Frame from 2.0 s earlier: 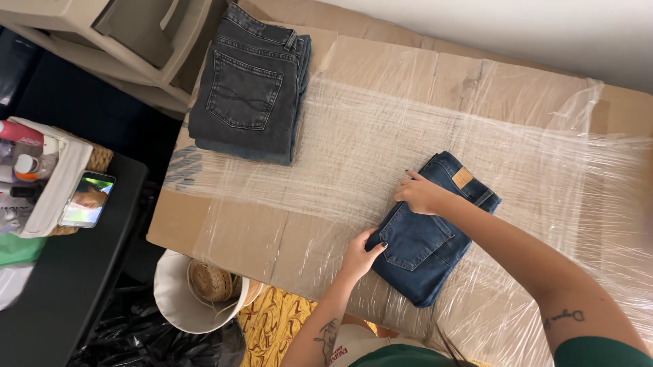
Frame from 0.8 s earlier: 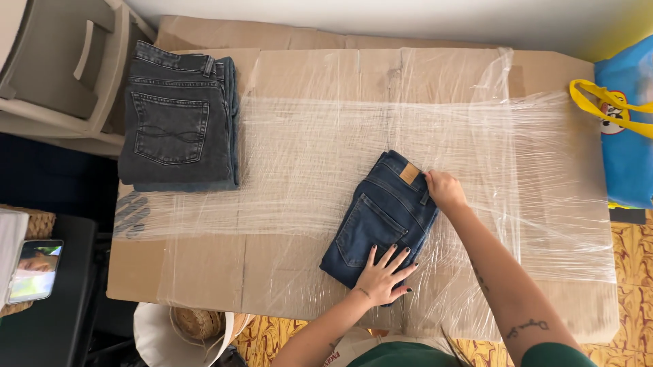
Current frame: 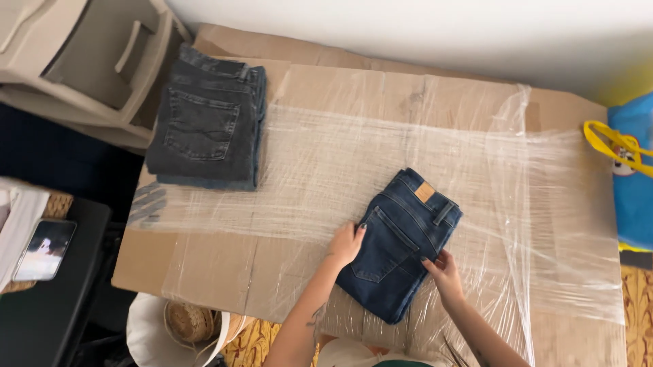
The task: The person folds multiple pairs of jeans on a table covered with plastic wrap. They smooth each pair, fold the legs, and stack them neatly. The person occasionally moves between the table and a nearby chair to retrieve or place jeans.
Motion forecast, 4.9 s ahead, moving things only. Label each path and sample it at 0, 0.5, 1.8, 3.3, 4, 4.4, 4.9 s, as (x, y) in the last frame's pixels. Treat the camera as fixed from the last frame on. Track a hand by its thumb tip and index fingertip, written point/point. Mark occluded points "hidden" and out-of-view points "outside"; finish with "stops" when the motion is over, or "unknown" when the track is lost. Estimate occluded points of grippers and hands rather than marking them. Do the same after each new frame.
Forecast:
folded blue jeans with tan patch: (399, 247) (362, 245) (159, 125) (182, 130) (192, 140) (195, 140) (176, 144)
left hand: (364, 226)/(356, 228) (328, 215)/(344, 220) (158, 155)/(138, 125) (188, 104)/(188, 85) (219, 109)/(225, 97) (232, 110)/(234, 89) (259, 124)/(265, 106)
right hand: (426, 258)/(438, 247) (398, 241)/(400, 221) (164, 86)/(157, 59) (213, 144)/(207, 118) (227, 203)/(208, 177) (243, 201)/(221, 182) (250, 254)/(237, 225)

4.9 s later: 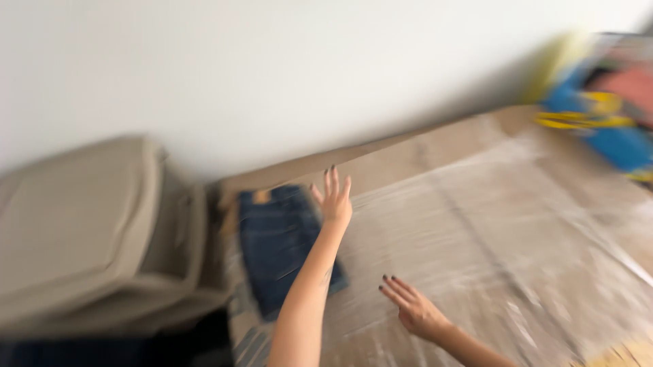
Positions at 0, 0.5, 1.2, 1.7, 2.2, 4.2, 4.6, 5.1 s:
left hand: (345, 195)/(348, 177) outside/(579, 350) outside outside outside outside outside outside
right hand: (404, 311)/(381, 286) outside outside outside unknown

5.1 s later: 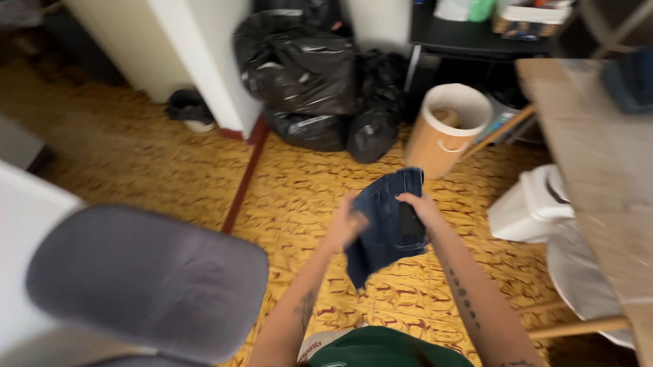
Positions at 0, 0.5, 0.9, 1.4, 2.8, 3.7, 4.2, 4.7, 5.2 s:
dark blue skinny jeans: (386, 224) (417, 217) (416, 186) (426, 137) (550, 112) (550, 95) (539, 72) (529, 87) (551, 86)
left hand: (363, 221)/(355, 197) (423, 214)/(423, 187) (428, 177)/(438, 164) (458, 140)/(471, 146) (523, 120)/(534, 112) (526, 146)/(545, 127) (543, 111)/(550, 109) (543, 107)/(551, 106) (555, 109)/(556, 106)
right hand: (398, 196)/(399, 196) (445, 199)/(449, 188) (460, 191)/(485, 170) (479, 200)/(501, 171) (579, 133)/(594, 123) (600, 133)/(610, 136) (575, 115)/(595, 104) (554, 144)/(564, 150) (582, 131)/(606, 127)

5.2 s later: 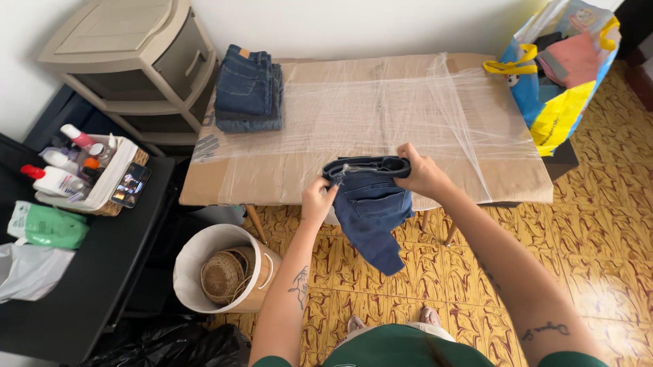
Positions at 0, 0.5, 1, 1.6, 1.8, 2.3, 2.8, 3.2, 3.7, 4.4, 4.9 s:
dark blue skinny jeans: (371, 209) (389, 202) (399, 175) (401, 163) (397, 160) (398, 167) (377, 128) (361, 129) (349, 136) (344, 131) (368, 119)
left hand: (336, 185)/(330, 181) (395, 174)/(399, 159) (386, 125)/(386, 112) (388, 104)/(388, 92) (382, 107)/(380, 93) (313, 129)/(304, 125) (289, 149)/(285, 157) (290, 144)/(273, 142) (299, 154)/(295, 139) (386, 203)/(413, 182) (399, 176)/(410, 153)
right hand: (395, 179)/(397, 159) (404, 189)/(410, 155) (450, 213)/(456, 213) (443, 181)/(437, 174) (433, 194)/(430, 175) (427, 154)/(425, 151) (385, 99)/(385, 96) (366, 103)/(369, 101) (360, 114)/(366, 107) (425, 193)/(428, 184) (459, 135)/(457, 129)

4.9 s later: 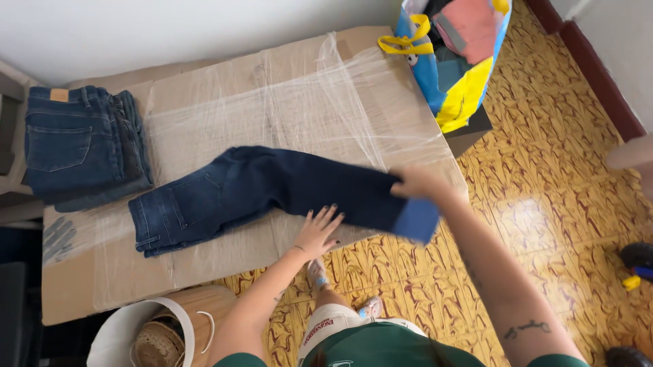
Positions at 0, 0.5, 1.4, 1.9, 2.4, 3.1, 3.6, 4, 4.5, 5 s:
dark blue skinny jeans: (281, 183) (300, 188) (312, 190) (310, 177) (305, 187) (264, 201) (236, 204) (236, 199) (238, 196) (261, 193)
left hand: (336, 241)/(343, 213) (289, 205)/(283, 190) (291, 200)/(277, 183) (302, 199)/(280, 190) (208, 241)/(196, 258) (143, 256)/(142, 258) (117, 225)/(102, 218) (129, 215)/(115, 204) (178, 198)/(165, 182) (218, 190)/(206, 171)
right hand: (394, 190)/(390, 177) (419, 168)/(425, 166) (462, 154)/(466, 156) (392, 141)/(393, 128) (317, 168)/(317, 154) (262, 173)/(264, 171) (206, 175)/(203, 169) (214, 161)/(215, 157) (221, 168)/(222, 167) (257, 161)/(264, 162)

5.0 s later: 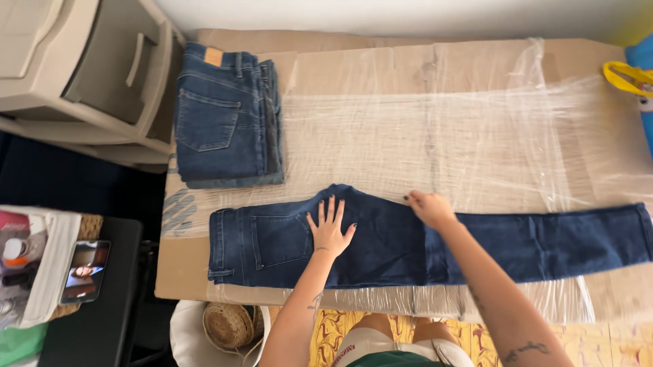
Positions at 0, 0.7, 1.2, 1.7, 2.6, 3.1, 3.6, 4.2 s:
dark blue skinny jeans: (408, 245) (419, 243) (422, 235) (422, 239) (458, 235) (474, 230) (481, 231) (457, 235)
left hand: (355, 226)/(344, 198) (402, 243)/(401, 221) (423, 239)/(413, 211) (504, 240)/(506, 216) (518, 208)/(519, 200) (527, 202)/(534, 196) (517, 205)/(522, 199) (548, 231)/(544, 214)
right hand: (407, 200)/(410, 201) (464, 229)/(466, 218) (526, 222)/(538, 199) (515, 240)/(516, 214) outside outside outside (573, 220)/(572, 203)

